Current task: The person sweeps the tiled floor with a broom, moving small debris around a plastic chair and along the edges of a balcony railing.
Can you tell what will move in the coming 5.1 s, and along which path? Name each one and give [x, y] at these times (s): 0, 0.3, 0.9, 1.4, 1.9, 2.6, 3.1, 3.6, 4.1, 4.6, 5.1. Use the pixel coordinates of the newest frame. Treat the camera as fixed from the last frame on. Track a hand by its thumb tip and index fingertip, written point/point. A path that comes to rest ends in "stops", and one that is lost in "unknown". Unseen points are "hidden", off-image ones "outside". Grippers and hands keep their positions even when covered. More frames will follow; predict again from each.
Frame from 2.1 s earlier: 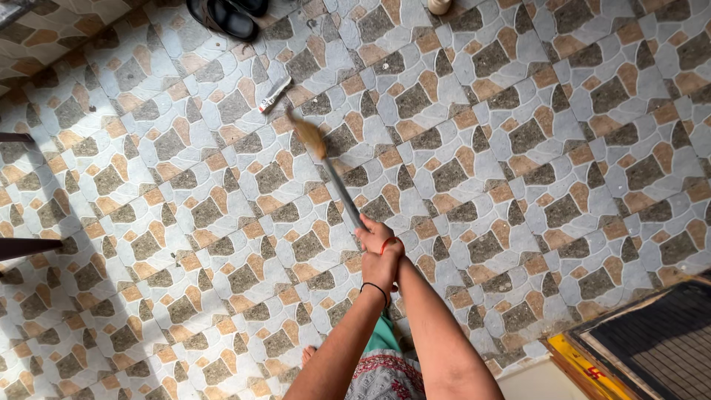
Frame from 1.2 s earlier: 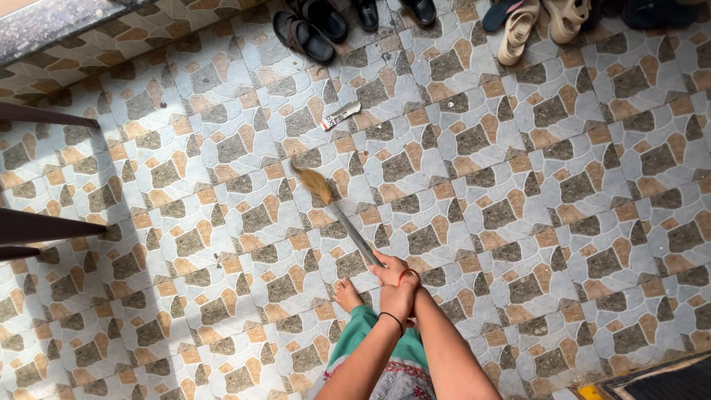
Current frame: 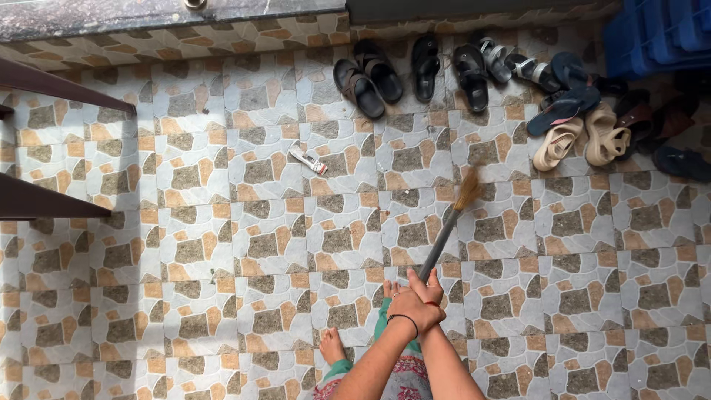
grass broom with grey handle: [450, 222] [367, 192] [466, 185] [370, 160] [353, 175] [314, 145] [326, 176] [177, 170] [209, 141] [262, 80] [140, 144]
flattened white tube: [308, 160] [308, 160] [308, 160] [308, 160] [308, 160] [308, 160] [308, 160] [179, 206] [180, 221] stops
left hand: [439, 315]/[404, 294] [415, 273]/[407, 287] [459, 254]/[431, 245] [427, 254]/[401, 261] [369, 250]/[364, 268] [316, 202]/[315, 215] [313, 253]/[298, 249] [224, 238]/[220, 259] [225, 178]/[233, 199] [272, 121]/[256, 132] [203, 129]/[205, 164]
right hand: [410, 267]/[419, 267] [376, 271]/[386, 246] [430, 231]/[439, 227] [384, 246]/[394, 223] [356, 245]/[371, 224] [331, 208]/[347, 187] [326, 248]/[337, 240] [230, 248]/[241, 224] [255, 202]/[263, 179] [273, 123]/[275, 131] [211, 168]/[213, 155]

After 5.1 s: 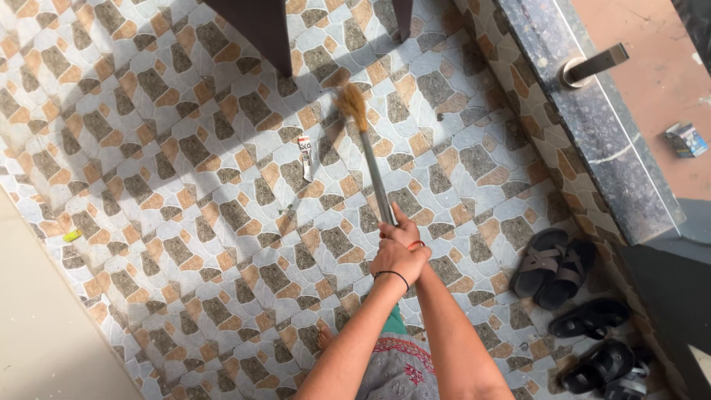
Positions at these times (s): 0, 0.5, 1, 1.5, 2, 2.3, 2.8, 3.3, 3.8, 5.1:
grass broom with grey handle: [369, 150] [365, 186] [357, 240] [325, 225] [249, 273] [270, 285] [194, 239] [263, 307] [219, 253] [228, 224]
flattened white tube: [306, 158] [306, 158] [306, 158] [187, 156] [162, 192] stops
left hand: [426, 251]/[388, 246] [385, 282]/[354, 269] [350, 347]/[321, 315] [329, 347]/[303, 327] [259, 372]/[238, 351] [246, 378]/[232, 348] [259, 332]/[253, 344] [303, 266]/[317, 262] [297, 256]/[310, 260] [292, 263]/[305, 263]
right hand: [382, 225]/[393, 205] [363, 255]/[377, 237] [340, 301]/[352, 286] [322, 302]/[338, 281] [264, 318]/[269, 312] [263, 328]/[272, 313] [247, 315]/[259, 279] [311, 280]/[310, 274] [299, 265]/[290, 246] [283, 266]/[281, 246]

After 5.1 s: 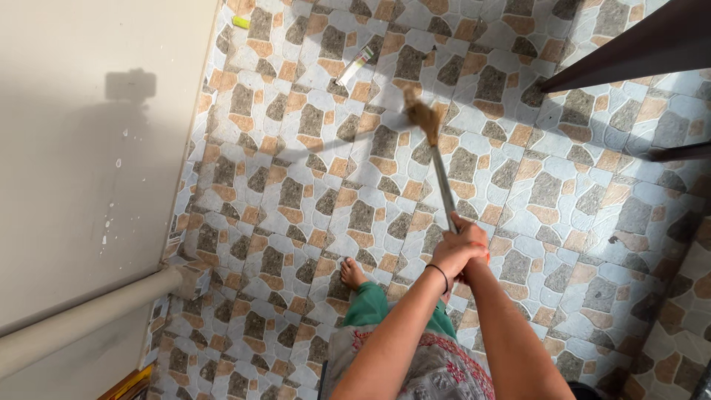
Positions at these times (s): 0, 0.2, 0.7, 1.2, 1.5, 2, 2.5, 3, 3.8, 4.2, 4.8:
grass broom with grey handle: [437, 159] [381, 133] [328, 187] [256, 231] [301, 178] [283, 138] [378, 52] [243, 159] [212, 153] [280, 15] [239, 50]
left hand: [476, 249]/[467, 251] [422, 248]/[421, 253] [378, 268]/[374, 272] [317, 277]/[326, 271] [359, 244]/[364, 247] [350, 209]/[356, 208] [391, 140]/[388, 153] [287, 193]/[297, 197] [261, 184]/[273, 188] [287, 116]/[292, 126] [290, 89]/[296, 102]
right hand: [443, 234]/[449, 215] [396, 232]/[399, 204] [358, 266]/[360, 244] [316, 278]/[307, 262] [339, 245]/[339, 225] [335, 203]/[333, 182] [371, 135]/[382, 119] [279, 204]/[279, 191] [258, 200]/[260, 183] [282, 110]/[293, 91] [284, 108]/[288, 97]

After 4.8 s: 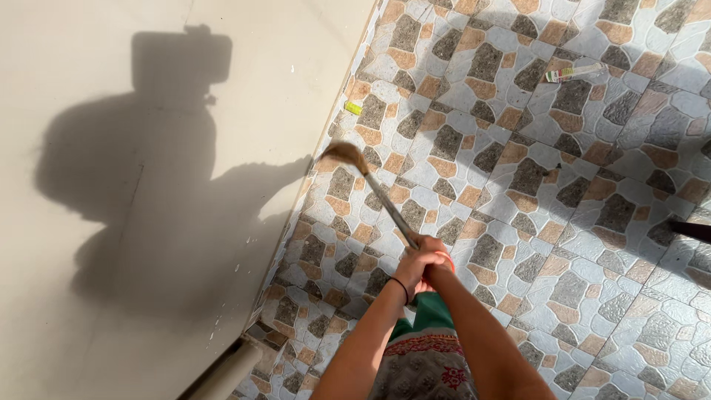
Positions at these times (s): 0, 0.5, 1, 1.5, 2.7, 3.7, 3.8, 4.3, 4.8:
grass broom with grey handle: [373, 184] [370, 220] [496, 105] [486, 134] [549, 172] [583, 301] [559, 282] [637, 192] [644, 223]
left hand: [438, 254]/[433, 254] [445, 282]/[444, 283] [506, 218]/[485, 229] [514, 238]/[487, 228] [452, 233]/[451, 206] [521, 306]/[514, 285] [521, 297]/[511, 276] [548, 273]/[545, 241] [580, 257]/[561, 247]
right hand: [412, 247]/[412, 230] [418, 260]/[424, 234] [472, 199]/[482, 179] [472, 217]/[479, 205] [426, 202]/[443, 202] [487, 260]/[500, 263] [485, 252]/[497, 255] [502, 233]/[516, 230] [547, 232]/[556, 235]

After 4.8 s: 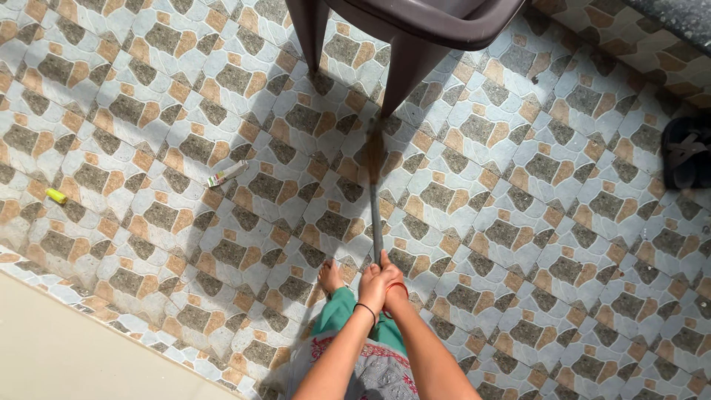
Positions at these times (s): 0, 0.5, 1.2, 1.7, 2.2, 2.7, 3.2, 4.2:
grass broom with grey handle: [374, 194] [425, 231] [308, 236] [418, 176] [504, 117] [470, 144] [544, 175] [533, 107]
left hand: [394, 269]/[388, 269] [408, 306]/[391, 291] [378, 259]/[378, 268] [483, 202]/[485, 215] [501, 224]/[470, 193] [466, 213]/[447, 212] [523, 218]/[497, 200] [502, 159]/[479, 152]
right hand: [377, 269]/[382, 253] [374, 297]/[382, 283] [358, 280]/[357, 270] [452, 222]/[451, 211] [460, 203]/[457, 212] [430, 198]/[426, 201] [483, 206]/[482, 208] [485, 137]/[494, 128]

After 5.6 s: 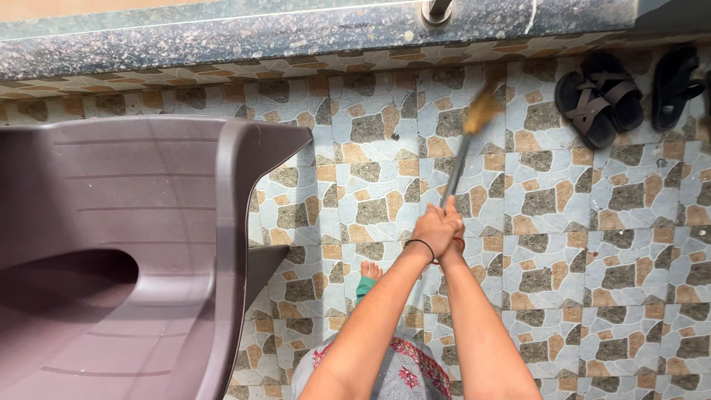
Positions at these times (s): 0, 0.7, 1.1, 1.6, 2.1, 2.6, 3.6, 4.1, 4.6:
grass broom with grey handle: [464, 144] [402, 190] [299, 284] [321, 290] [263, 386] outside outside outside outside
left hand: [455, 224]/[437, 218] [404, 286]/[389, 275] [336, 317]/[318, 308] [360, 375]/[337, 347] outside outside outside/[261, 396] outside outside
right hand: [431, 208]/[442, 207] [380, 276]/[388, 256] [322, 301]/[328, 280] [330, 352]/[328, 331] outside outside [287, 387]/[278, 377] outside [253, 369]/[244, 364]

